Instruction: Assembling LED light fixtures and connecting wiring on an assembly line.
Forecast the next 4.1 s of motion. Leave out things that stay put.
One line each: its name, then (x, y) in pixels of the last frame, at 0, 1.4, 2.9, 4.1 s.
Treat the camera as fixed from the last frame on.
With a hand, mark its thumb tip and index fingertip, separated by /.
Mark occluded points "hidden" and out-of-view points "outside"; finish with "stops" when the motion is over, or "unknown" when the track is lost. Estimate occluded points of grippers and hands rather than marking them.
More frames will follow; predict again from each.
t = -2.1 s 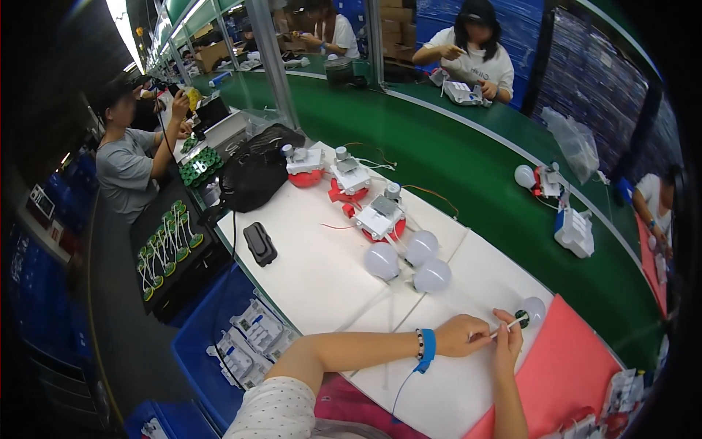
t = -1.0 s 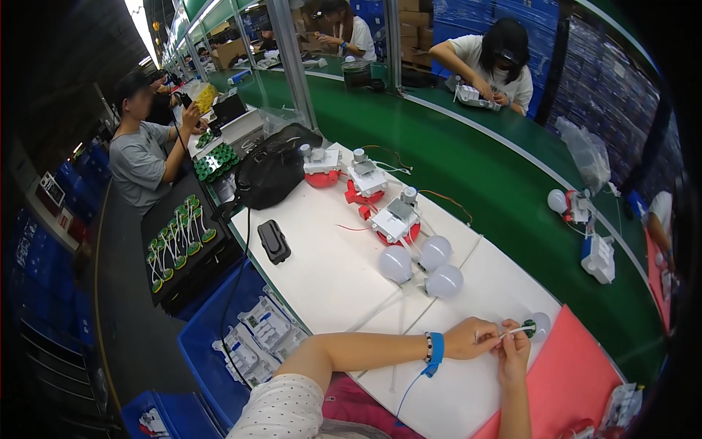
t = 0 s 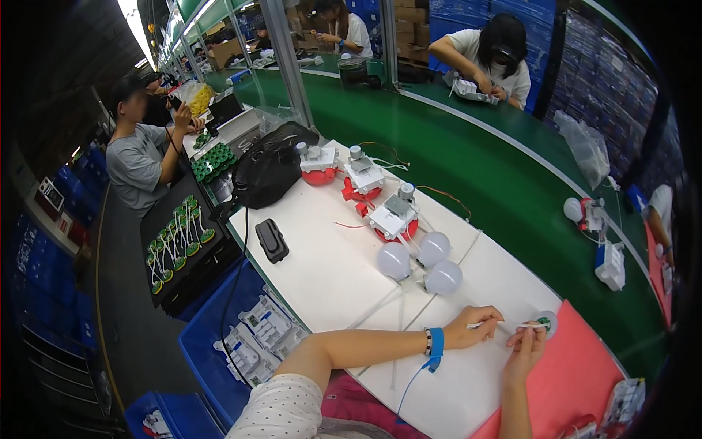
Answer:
white LED bulb with green circuit board and white wire: (545, 324) (543, 343) stops
right hand: (531, 328)/(529, 325) (511, 329)/(510, 327) (500, 333)/(503, 330) (501, 332)/(505, 328)

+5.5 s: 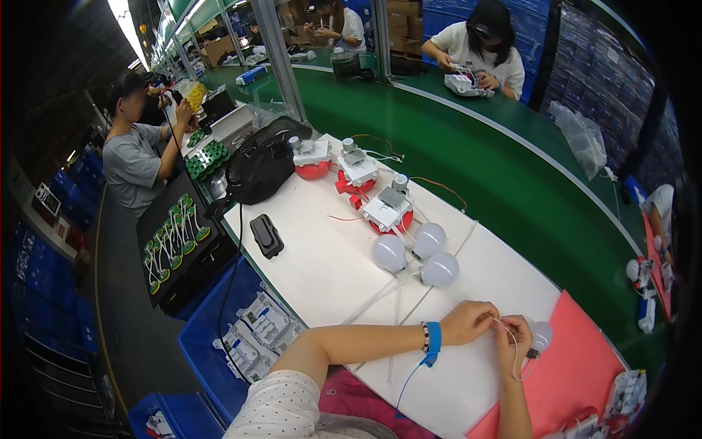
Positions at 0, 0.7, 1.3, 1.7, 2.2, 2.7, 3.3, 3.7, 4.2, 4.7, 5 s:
right hand: (498, 325)/(503, 321) (500, 322)/(503, 321) (499, 323)/(500, 324) (494, 325)/(498, 324) (493, 325)/(498, 323) (497, 325)/(502, 326) (493, 327)/(501, 328) stops

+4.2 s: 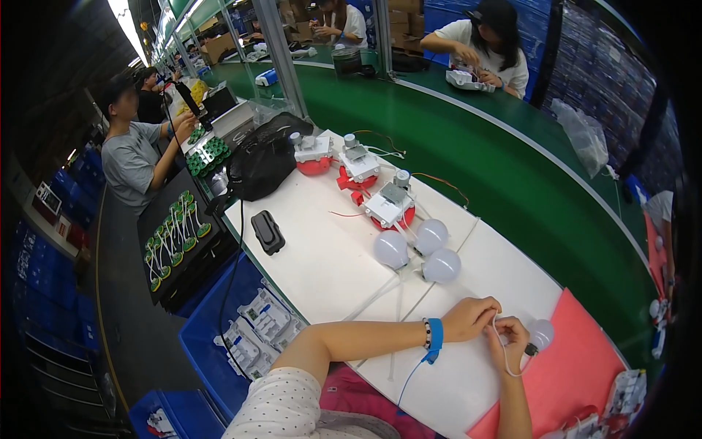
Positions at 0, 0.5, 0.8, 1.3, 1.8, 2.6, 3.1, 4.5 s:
right hand: (488, 329)/(496, 326) (490, 325)/(496, 318) (491, 327)/(496, 318) (491, 327)/(494, 321) (500, 321)/(502, 319) stops

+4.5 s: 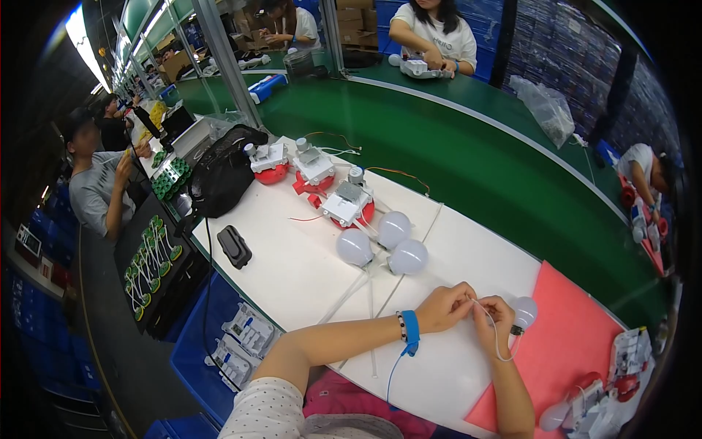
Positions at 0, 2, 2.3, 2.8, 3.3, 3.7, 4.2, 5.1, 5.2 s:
red and white lamp housing assembly: (348, 203) (348, 203) (348, 203) (348, 203) (348, 203) (348, 203) (351, 195) (430, 29) (430, 46)
left hand: (470, 304)/(470, 299) (468, 305)/(474, 299) (468, 306)/(475, 297) (467, 295)/(470, 291) (464, 296)/(470, 284) (352, 181)/(339, 160) (365, 194)/(347, 165) (447, 40)/(446, 16) (451, 55)/(442, 42)

